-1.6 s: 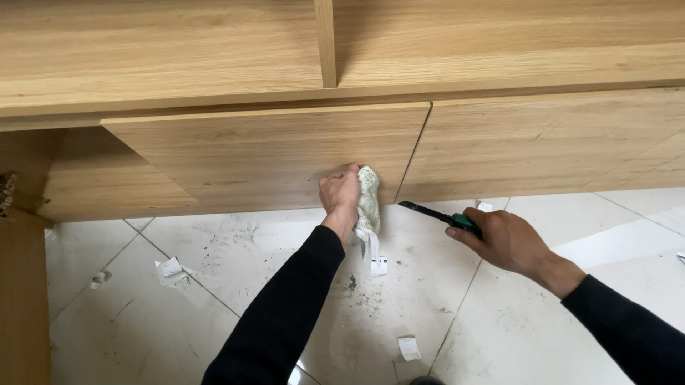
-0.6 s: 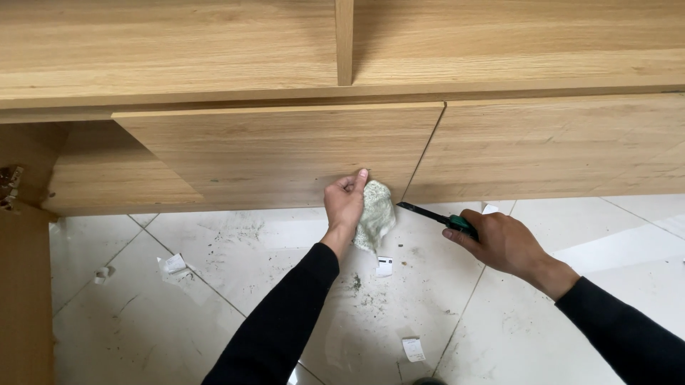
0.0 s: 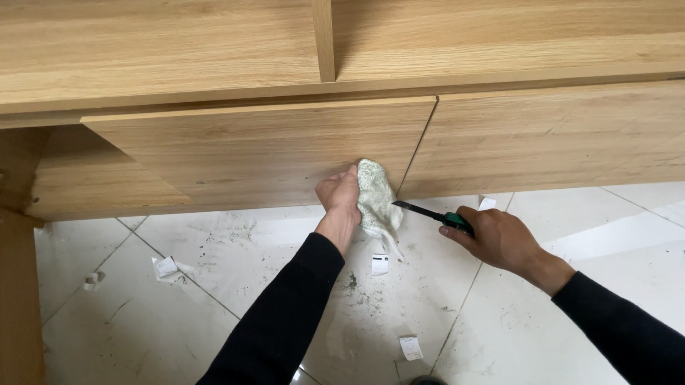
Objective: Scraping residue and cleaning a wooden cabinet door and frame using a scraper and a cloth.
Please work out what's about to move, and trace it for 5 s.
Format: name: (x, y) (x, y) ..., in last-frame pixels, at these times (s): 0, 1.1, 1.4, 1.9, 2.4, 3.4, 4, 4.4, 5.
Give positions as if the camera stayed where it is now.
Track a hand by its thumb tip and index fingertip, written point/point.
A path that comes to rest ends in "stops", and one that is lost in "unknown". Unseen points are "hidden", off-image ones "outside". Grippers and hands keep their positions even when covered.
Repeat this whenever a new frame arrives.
dirty pale green-white cloth: (376, 200) (381, 197) (361, 246) (340, 273) (318, 292) (357, 204) (357, 200) (357, 199) (325, 224)
green-handled utility knife scraper: (446, 218) (458, 218) (463, 219) (409, 198) (394, 204) (395, 174) (398, 166) stops
left hand: (358, 168)/(356, 175) (355, 168)/(358, 178) (358, 212)/(362, 221) (341, 248)/(348, 248) (327, 259)/(336, 236) (357, 174)/(349, 186) (356, 169)/(351, 183) (355, 170)/(349, 184) (331, 199)/(317, 208)
right hand: (449, 232)/(468, 239) (459, 229)/(478, 239) (464, 231)/(481, 240) (412, 208)/(413, 203) (393, 209)/(400, 211) (397, 181)/(413, 176) (400, 172)/(418, 165) stops

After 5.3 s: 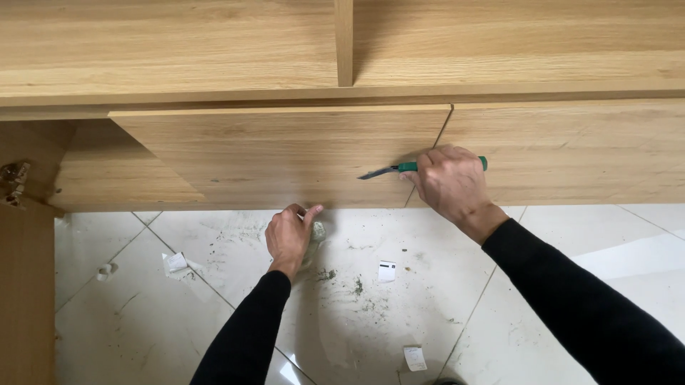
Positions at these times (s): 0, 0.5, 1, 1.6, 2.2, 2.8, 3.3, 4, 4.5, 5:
dirty pale green-white cloth: (316, 234) (302, 248) (280, 256) (337, 259) (360, 247) (334, 295) (336, 296) (350, 266) (323, 298) (330, 261)
green-handled utility knife scraper: (408, 167) (408, 173) (428, 156) (436, 192) (414, 203) (416, 171) (406, 152) (403, 223) (520, 45) (472, 11)
left hand: (320, 208)/(306, 221) (302, 215)/(289, 230) (279, 223)/(266, 239) (348, 226)/(341, 213) (364, 212)/(368, 205) (347, 269)/(349, 252) (346, 266)/(348, 258) (358, 230)/(360, 228) (346, 271)/(328, 251) (326, 232)/(306, 202)
right hand: (409, 173)/(424, 166) (412, 180)/(425, 172) (426, 167)/(442, 158) (438, 201)/(452, 188) (420, 210)/(433, 197) (416, 179)/(434, 169) (405, 162)/(424, 151) (404, 232)/(418, 218) (520, 59)/(559, 35) (477, 39)/(488, 9)

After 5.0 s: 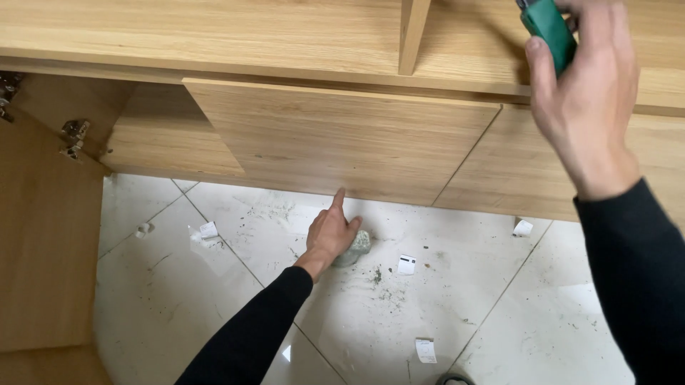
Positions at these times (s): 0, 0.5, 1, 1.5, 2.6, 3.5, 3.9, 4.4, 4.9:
dirty pale green-white cloth: (356, 247) (391, 239) (389, 236) (343, 281) (329, 294) stops
green-handled utility knife scraper: (542, 16) (543, 56) (532, 77) (400, 184) (397, 187) (395, 181) (380, 206) (393, 179) (393, 193)
left hand: (357, 219)/(339, 188) (396, 202)/(355, 168) (391, 212)/(374, 162) (357, 253)/(350, 243) (342, 269)/(336, 262) (343, 265)/(337, 258) (347, 269)/(339, 262) (353, 268)/(343, 262) (347, 270)/(338, 265)
right hand: (542, 43)/(558, 16) (537, 73)/(563, 43) (535, 89)/(543, 66) (396, 192)/(409, 202) (392, 194)/(408, 207) (395, 189)/(414, 198) (382, 214)/(398, 215) (392, 189)/(410, 195) (404, 202)/(412, 206)

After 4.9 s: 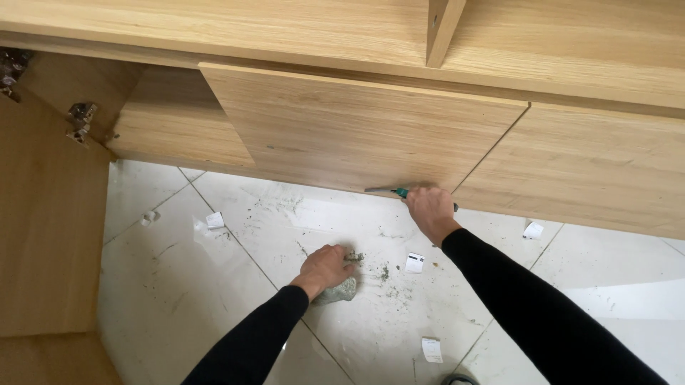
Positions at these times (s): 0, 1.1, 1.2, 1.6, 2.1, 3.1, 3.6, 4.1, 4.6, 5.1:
dirty pale green-white cloth: (339, 290) (343, 293) (339, 291) (354, 257) (301, 265) (252, 271) (258, 274) (267, 270) (268, 277) (272, 270)
green-handled utility knife scraper: (401, 191) (388, 196) (388, 203) (379, 237) (317, 157) (325, 157) (322, 157) (316, 151) (324, 159) (322, 154)
left hand: (353, 268)/(343, 263) (355, 271)/(346, 261) (353, 262)/(343, 251) (358, 212)/(360, 217) (306, 236)/(303, 239) (248, 246)/(244, 247) (251, 246)/(248, 250) (266, 245)/(261, 245) (265, 250)/(261, 251) (269, 241)/(267, 244)
right hand: (413, 201)/(421, 205) (392, 205)/(409, 207) (381, 212)/(399, 220) (378, 236)/(378, 258) (321, 166)/(340, 174) (327, 171)/(349, 170) (321, 171)/(345, 174) (322, 163)/(341, 160) (326, 175)/(347, 176) (324, 165)/(346, 165)

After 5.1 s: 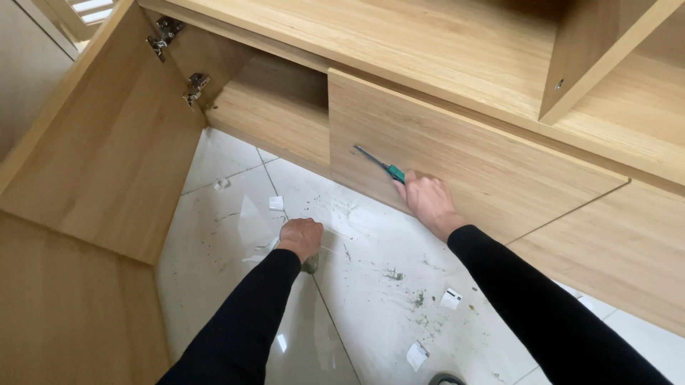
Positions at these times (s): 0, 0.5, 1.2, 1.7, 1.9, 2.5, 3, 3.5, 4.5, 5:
dirty pale green-white cloth: (309, 263) (304, 265) (307, 269) (312, 268) (311, 270) (298, 265) (300, 233) (321, 214) (320, 232) (303, 233)
green-handled utility knife scraper: (393, 171) (391, 175) (392, 177) (389, 180) (390, 180) (373, 186) (386, 173) (375, 192) (364, 193) (373, 184)
left hand: (314, 236)/(311, 238) (308, 240)/(303, 244) (313, 244)/(308, 245) (315, 245)/(310, 246) (317, 248)/(313, 248) (301, 240)/(297, 242) (305, 206)/(297, 208) (334, 181)/(327, 154) (332, 181)/(324, 173) (311, 189)/(301, 203)
right hand: (392, 182)/(411, 188) (390, 187)/(409, 195) (390, 188)/(407, 196) (387, 193)/(405, 200) (388, 193)/(405, 200) (372, 196)/(390, 204) (389, 186)/(406, 192) (378, 200)/(396, 208) (368, 199)/(371, 218) (372, 193)/(387, 208)

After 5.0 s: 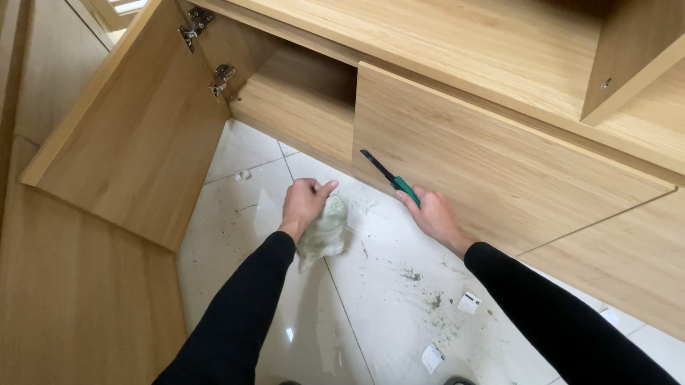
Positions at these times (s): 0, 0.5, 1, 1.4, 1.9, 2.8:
dirty pale green-white cloth: (324, 229) (298, 254) (311, 245) (310, 247) (329, 230) (305, 241)
green-handled utility knife scraper: (398, 183) (412, 177) (402, 170) (399, 200) (373, 215) outside
left hand: (334, 185)/(324, 198) (301, 224)/(296, 224) (317, 219)/(308, 218) (315, 223)/(306, 220) (344, 193)/(338, 187) (334, 204)/(307, 208)
right hand: (397, 192)/(412, 208) (410, 187)/(424, 199) (396, 184)/(412, 194) (400, 208)/(414, 212) (379, 221)/(384, 242) (486, 30)/outside

